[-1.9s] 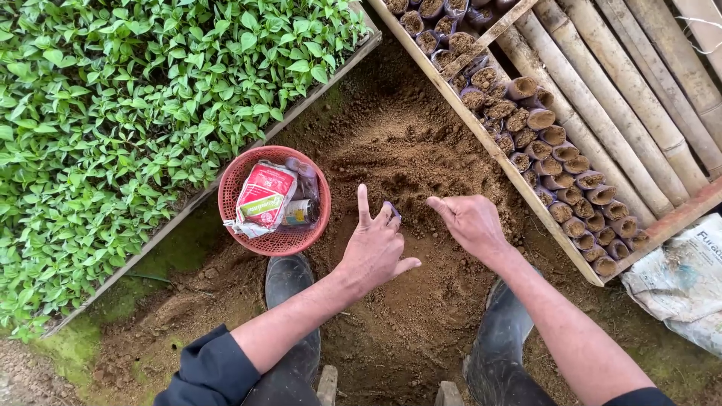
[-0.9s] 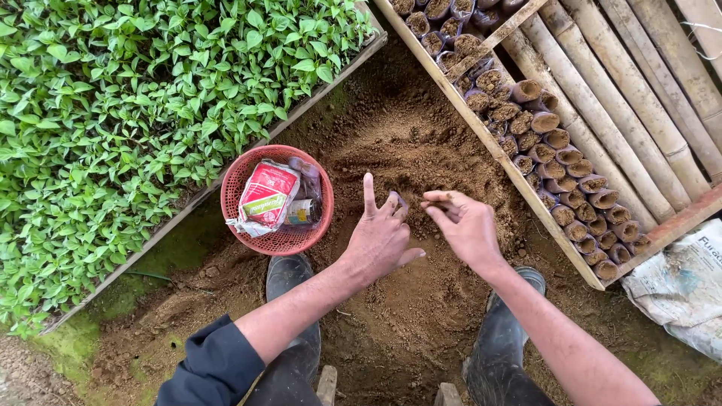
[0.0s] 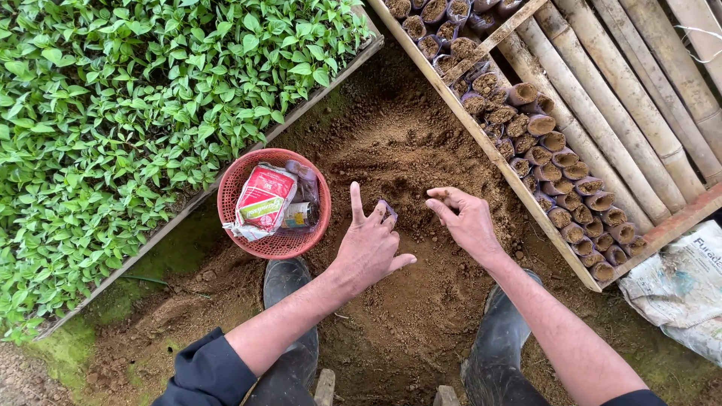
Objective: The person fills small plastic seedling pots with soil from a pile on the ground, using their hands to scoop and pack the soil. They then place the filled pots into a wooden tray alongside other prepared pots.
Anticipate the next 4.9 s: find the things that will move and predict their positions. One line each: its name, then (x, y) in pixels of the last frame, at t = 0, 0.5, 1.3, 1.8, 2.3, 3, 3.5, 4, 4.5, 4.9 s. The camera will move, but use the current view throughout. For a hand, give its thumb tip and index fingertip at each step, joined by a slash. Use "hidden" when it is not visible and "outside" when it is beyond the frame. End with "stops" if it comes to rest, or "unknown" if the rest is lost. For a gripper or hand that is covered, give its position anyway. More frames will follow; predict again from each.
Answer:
left hand: (416, 256)/(385, 241) (414, 255)/(383, 243) (414, 252)/(382, 244) (410, 251)/(378, 245) (409, 243)/(384, 241) (410, 246)/(384, 245) (404, 251)/(376, 240) (411, 250)/(383, 241) (409, 250)/(383, 243) (384, 243)/(364, 237)
right hand: (432, 202)/(428, 196) (435, 215)/(426, 198) (445, 224)/(433, 220) (420, 206)/(413, 187) (413, 211)/(401, 200) (413, 215)/(397, 204) (427, 213)/(415, 209) (426, 215)/(414, 197) (415, 225)/(407, 205) (395, 272)/(384, 260)

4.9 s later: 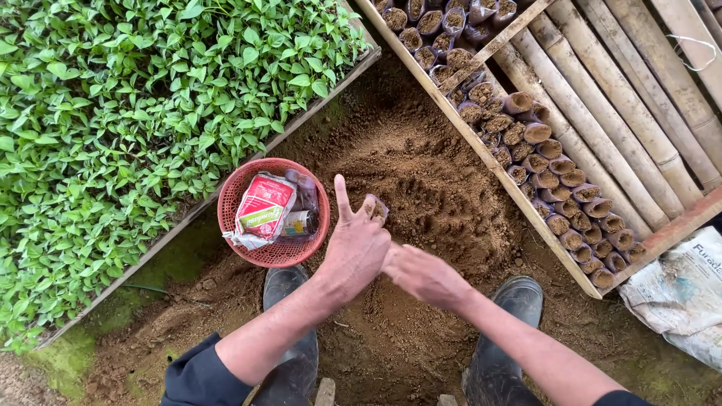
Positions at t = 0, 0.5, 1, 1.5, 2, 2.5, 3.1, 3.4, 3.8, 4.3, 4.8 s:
small purple plastic seedling pot: (378, 209) (382, 212) (404, 217) (403, 216) (400, 218) (399, 215) (396, 213) (389, 211) (400, 217) stops
left hand: (382, 249)/(362, 244) (382, 248)/(374, 243) (408, 254)/(387, 249) (411, 258)/(388, 246) (413, 261)/(390, 250) (412, 264)/(392, 246) (410, 264)/(383, 250) (404, 257)/(375, 245) (410, 260)/(385, 247) stops
right hand: (393, 279)/(382, 267) (415, 239)/(408, 228) (420, 222)/(413, 213) (450, 227)/(434, 220) (430, 224)/(396, 205) (433, 235)/(401, 215) (430, 229)/(403, 211) (439, 248)/(440, 218) (446, 219)/(439, 213) (443, 234)/(432, 216) (434, 230)/(425, 222)

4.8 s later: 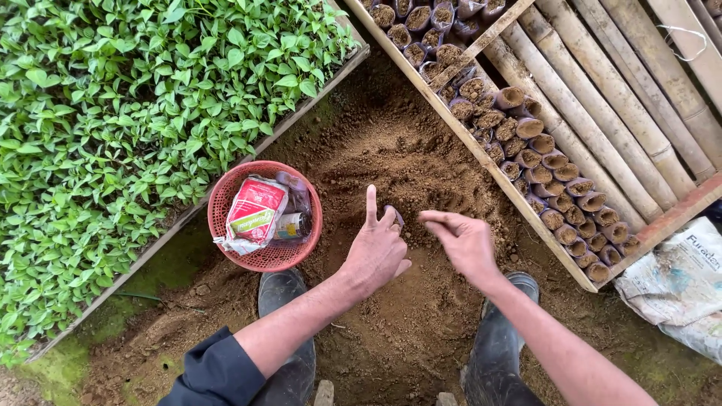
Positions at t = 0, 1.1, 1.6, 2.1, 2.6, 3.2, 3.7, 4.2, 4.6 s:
small purple plastic seedling pot: (396, 218) (397, 218) (394, 217) (410, 223) (411, 224) (413, 224) (410, 229) (410, 237) (379, 218)
left hand: (406, 263)/(381, 251) (407, 263)/(382, 252) (404, 265)/(381, 250) (411, 260)/(398, 247) (426, 261)/(408, 239) (405, 195)/(441, 190) (406, 207)/(431, 214) (409, 208)/(429, 229) (369, 190)/(393, 208)
right hand: (428, 229)/(419, 221) (433, 229)/(424, 215) (425, 228)/(416, 222) (414, 242)/(410, 230) (413, 224)/(408, 216) (411, 235)/(412, 203) (417, 236)/(408, 222) (416, 233)/(419, 229) (444, 256)/(465, 222)

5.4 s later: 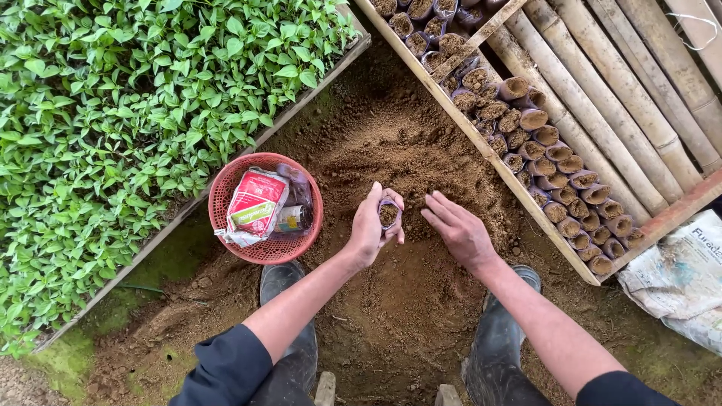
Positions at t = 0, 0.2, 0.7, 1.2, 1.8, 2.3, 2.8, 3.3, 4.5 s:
small purple plastic seedling pot: (388, 214) (393, 213) (402, 212) (380, 202) (380, 207) (398, 218) (390, 214) (400, 217) (400, 224)
left hand: (375, 184)/(403, 207) (382, 185)/(407, 208) (394, 183)/(417, 207) (370, 178)/(391, 195) (370, 183)/(391, 201) (391, 187)/(415, 210) (381, 186)/(404, 208) (394, 188)/(420, 209) (403, 195)/(417, 212)
right hand: (439, 218)/(425, 212) (436, 210)/(426, 204) (430, 219)/(429, 202) (427, 285)/(426, 248) (439, 222)/(428, 214) (419, 229)/(403, 224) (440, 224)/(421, 214) (415, 228)/(402, 220) (403, 249)/(394, 219)

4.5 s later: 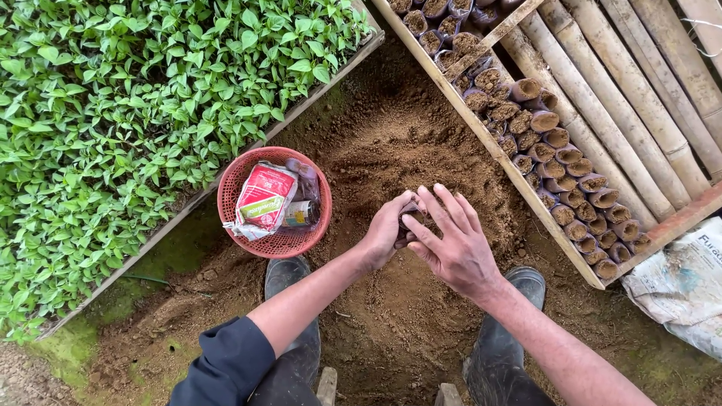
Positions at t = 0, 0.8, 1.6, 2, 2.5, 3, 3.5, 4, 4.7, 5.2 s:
small purple plastic seedling pot: (407, 221) (390, 205) (390, 205) (393, 206) (392, 206) (395, 208) (400, 213) (415, 224) (407, 213) (423, 223)
left hand: (411, 192)/(424, 210) (384, 180)/(399, 195) (383, 181)/(400, 196) (383, 180)/(400, 196) (384, 180)/(402, 197) (388, 182)/(404, 198) (392, 187)/(411, 204) (415, 196)/(436, 216) (401, 192)/(418, 201) (420, 199)/(438, 216)
right hand: (410, 246)/(402, 216) (455, 219)/(446, 211) (460, 210)/(452, 210) (451, 213)/(452, 226) (454, 230)/(455, 212) (459, 224)/(455, 203) (457, 222)/(445, 219) (429, 242)/(418, 229) (451, 218)/(449, 210) (442, 233)/(440, 216)

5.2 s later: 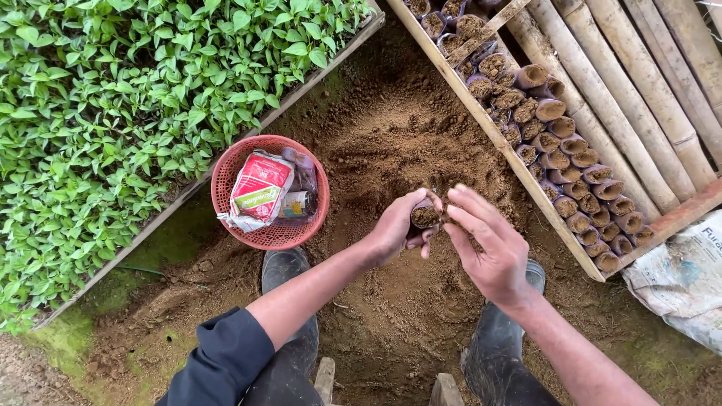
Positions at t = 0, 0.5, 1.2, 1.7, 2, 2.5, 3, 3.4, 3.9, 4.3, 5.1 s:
small purple plastic seedling pot: (425, 215) (427, 222) (424, 223) (424, 224) (407, 209) (416, 207) (427, 215) (429, 223) (427, 222) (424, 220) (397, 201)
left hand: (422, 190)/(440, 208) (434, 198)/(447, 209) (417, 198)/(437, 213) (416, 197)/(434, 212) (401, 184)/(418, 197) (410, 185)/(427, 196) (428, 190)/(444, 204) (440, 202)/(451, 217) (436, 200)/(448, 216) (431, 196)/(444, 212) (396, 179)/(409, 193)
right hand: (446, 226)/(444, 209) (422, 261)/(415, 227) (436, 229)/(437, 223) (459, 223)/(453, 216) (461, 235)/(449, 216) (459, 215)/(456, 209) (447, 231)/(440, 217) (429, 271)/(416, 226) (432, 264)/(420, 217) (429, 261)/(419, 215) (458, 231)/(430, 221)

